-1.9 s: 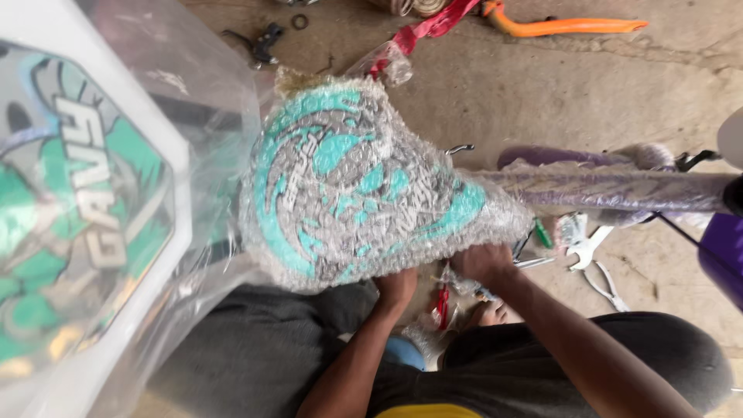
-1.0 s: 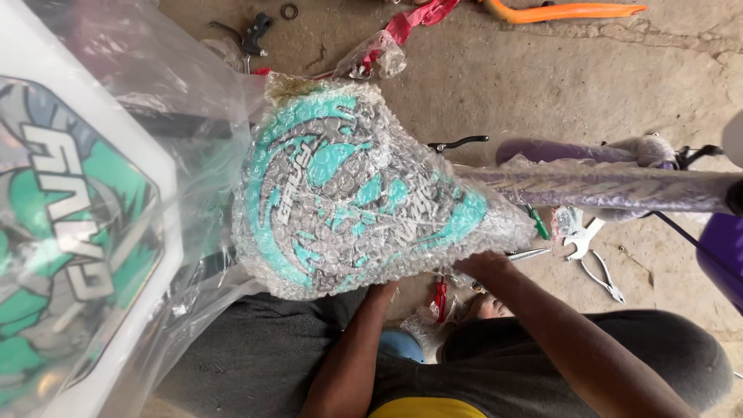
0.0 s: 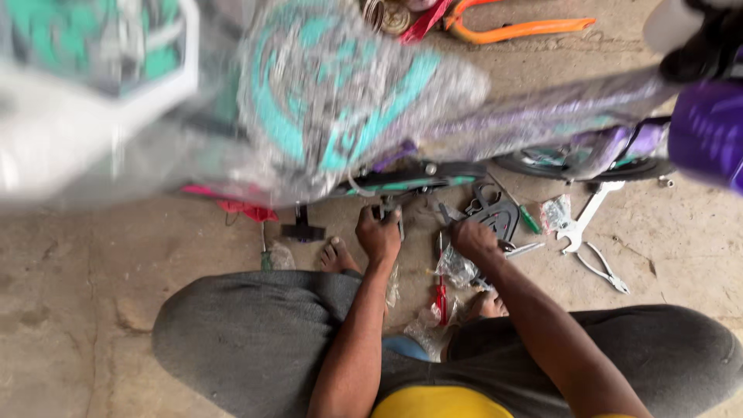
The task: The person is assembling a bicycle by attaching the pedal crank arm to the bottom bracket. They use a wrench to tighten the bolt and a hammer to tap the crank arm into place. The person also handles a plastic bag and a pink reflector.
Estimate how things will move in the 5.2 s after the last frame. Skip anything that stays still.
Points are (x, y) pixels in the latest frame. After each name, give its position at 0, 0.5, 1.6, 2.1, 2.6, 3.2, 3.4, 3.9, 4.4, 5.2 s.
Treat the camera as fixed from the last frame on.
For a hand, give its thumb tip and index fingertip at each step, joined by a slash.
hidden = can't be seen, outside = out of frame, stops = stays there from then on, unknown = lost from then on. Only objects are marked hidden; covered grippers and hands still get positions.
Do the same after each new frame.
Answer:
flat dark steel wrench: (450, 215) (492, 225) hidden (502, 198) (543, 202) (479, 176) (460, 187) (445, 173) (429, 159) (435, 209)
black pedal with orange reflector: (384, 215) (409, 216) (420, 211) (415, 217) (416, 204) (417, 190) (410, 203) (405, 197) (400, 191) (389, 203)
left hand: (396, 208)/(380, 208) (420, 210)/(408, 210) (437, 205)/(428, 196) (429, 203)/(417, 201) (427, 228)/(424, 220) (430, 194)/(414, 193) (420, 200)/(401, 196) (413, 217)/(399, 219) (412, 194)/(394, 197) (409, 200)/(392, 203)
right hand: (457, 228)/(459, 231) (508, 245)/(514, 238) (505, 192)/(494, 185) (468, 203)/(472, 197) (483, 211)/(478, 211) (503, 189)/(494, 182) (497, 201)/(497, 197) (478, 191)/(480, 191) (467, 166)/(464, 165) (481, 220)/(478, 208)

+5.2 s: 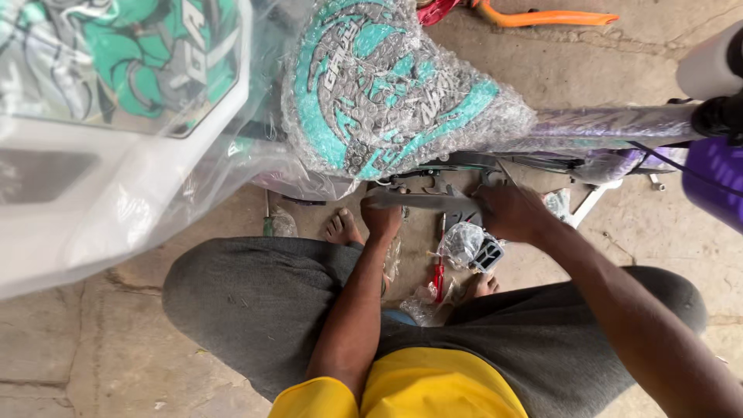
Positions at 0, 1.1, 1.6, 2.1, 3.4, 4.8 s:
flat dark steel wrench: (432, 202) hidden hidden hidden (472, 204) (425, 196)
black pedal with orange reflector: (383, 193) hidden hidden hidden (444, 198) (467, 201)
left hand: (403, 191)/(386, 193) (400, 201)/(389, 190) (398, 209)/(386, 199) (394, 219)/(380, 209) (456, 209)/(440, 200) (473, 204)/(451, 202)
right hand: (476, 216)/(473, 204) (443, 185)/(450, 182) (425, 185)/(429, 176) (416, 181)/(421, 172) (502, 181)/(502, 180) (392, 188)/(390, 181)

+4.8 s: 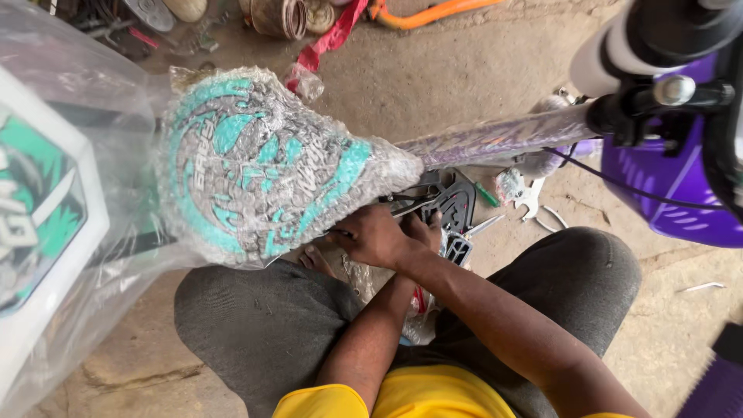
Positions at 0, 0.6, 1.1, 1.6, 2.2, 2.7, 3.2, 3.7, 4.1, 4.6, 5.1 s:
purple and teal child's bicycle: (371, 168) (371, 168) (371, 168) (345, 209) (263, 164) (223, 175) (255, 160) (317, 178) (312, 170) (283, 113) (265, 120)
flat dark steel wrench: (401, 210) (401, 225) (386, 271) stops
wooden-handled hammer: (335, 237) (335, 237) (335, 237) (335, 237) (335, 237) (292, 243) (333, 317) stops
left hand: (438, 216)/(418, 218) (435, 223)/(428, 221) (382, 204)/(382, 207) (153, 286)/(149, 276) outside outside outside/(12, 83) outside/(5, 139) outside outside/(4, 87) (84, 202)/(0, 132)
right hand: (336, 241)/(333, 233) (324, 258)/(325, 245) (398, 228)/(397, 236) (401, 176)/(408, 173) (340, 138)/(337, 110) (298, 261)/(289, 245) (334, 273)/(333, 269) (445, 175)/(443, 166) (465, 122)/(457, 114) (410, 91)/(437, 55) (341, 112)/(349, 89)

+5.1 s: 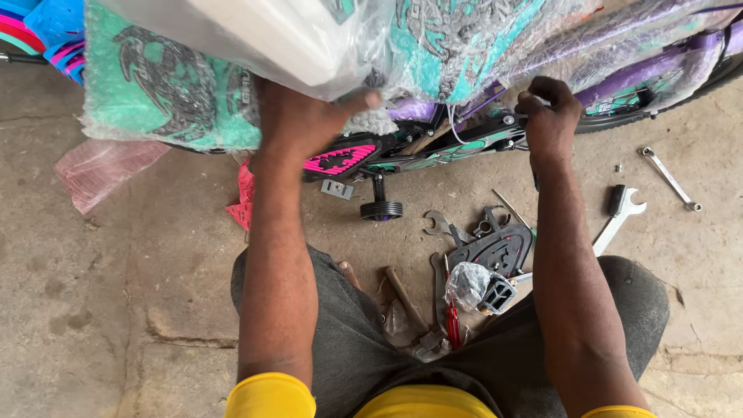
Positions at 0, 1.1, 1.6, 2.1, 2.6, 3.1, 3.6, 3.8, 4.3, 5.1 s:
purple and teal child's bicycle: (470, 93) (520, 116) (501, 130) (418, 142) stops
left hand: (380, 106)/(334, 51) (508, 220)/(492, 207) (480, 189)/(470, 176) (454, 262)/(449, 242) (465, 278)/(465, 250) (373, 233)/(371, 215) (326, 217)/(314, 206) (355, 254)/(350, 240) (334, 243)/(327, 221) (323, 219)/(318, 197)
right hand: (526, 99)/(533, 84) (543, 210)/(547, 195) (540, 250)/(540, 237) (503, 312)/(501, 294) (482, 306)/(473, 280) (375, 321)/(376, 316) (392, 282)/(399, 274) (375, 263)/(373, 251) (350, 229)/(350, 225) (331, 229)/(329, 217)

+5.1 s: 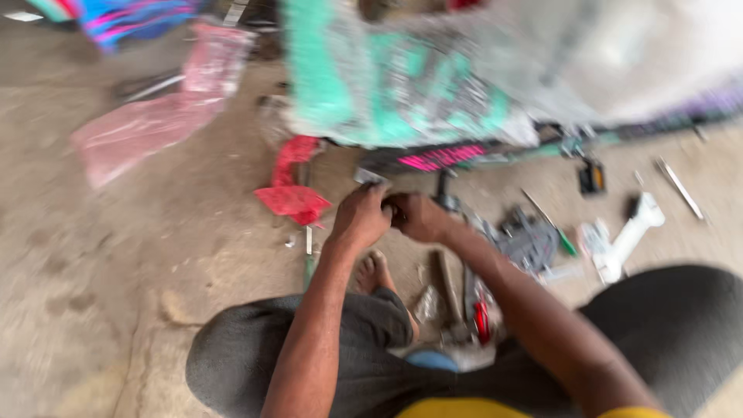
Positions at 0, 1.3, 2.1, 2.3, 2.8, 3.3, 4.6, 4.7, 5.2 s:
purple and teal child's bicycle: (546, 99) (560, 111) (547, 148) (546, 142) (522, 126) (491, 120) (454, 115) stops
left hand: (392, 205)/(386, 183) (454, 110)/(450, 89) (440, 86)/(434, 73) (438, 83)/(433, 71) (456, 56)/(451, 44) (657, 160)/(654, 147) (433, 276)/(413, 256) (343, 305)/(325, 291) (180, 387)/(174, 383)
right hand: (392, 218)/(388, 206) (686, 94)/(705, 73) (573, 95)/(588, 71) (573, 93)/(589, 62) (566, 110)/(577, 79) (575, 120)/(581, 102) (490, 288)/(468, 259) (406, 303)/(386, 272) (304, 268)/(294, 244)

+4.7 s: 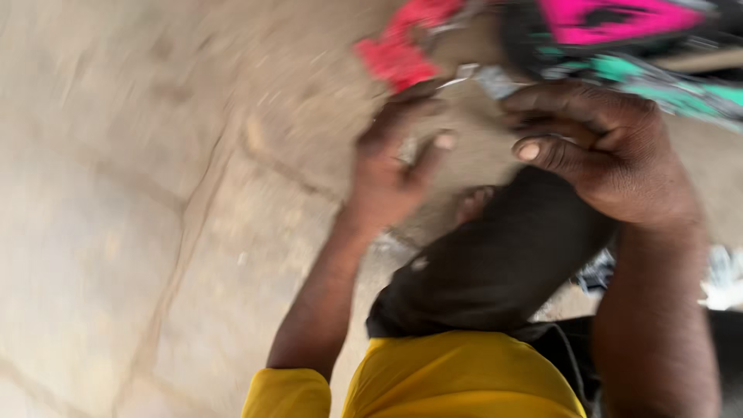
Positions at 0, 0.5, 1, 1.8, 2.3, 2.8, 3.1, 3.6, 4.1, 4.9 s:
black pedal in clear plastic bag: (581, 264) (581, 264) (581, 264) (581, 264) (586, 265) (592, 265) (586, 263) (592, 274) stops
black plastic chain guard plate: (654, 247) (654, 247) (654, 247) (654, 247) (654, 247) (654, 247) (654, 247) (656, 259) (680, 262) outside
left hand: (434, 138)/(423, 112) (236, 167)/(231, 161) (456, 115)/(456, 104) outside outside (686, 230)/(679, 221) (666, 232)/(660, 228) (675, 238)/(673, 232) (699, 231)/(706, 217) (686, 283)/(694, 279)
right hand: (523, 152)/(518, 106) (404, 91)/(406, 57) (530, 14)/(536, 5) outside outside (600, 268)/(616, 269) (600, 251)/(609, 249) (664, 271)/(676, 277) (714, 286)/(718, 277) (734, 305)/outside

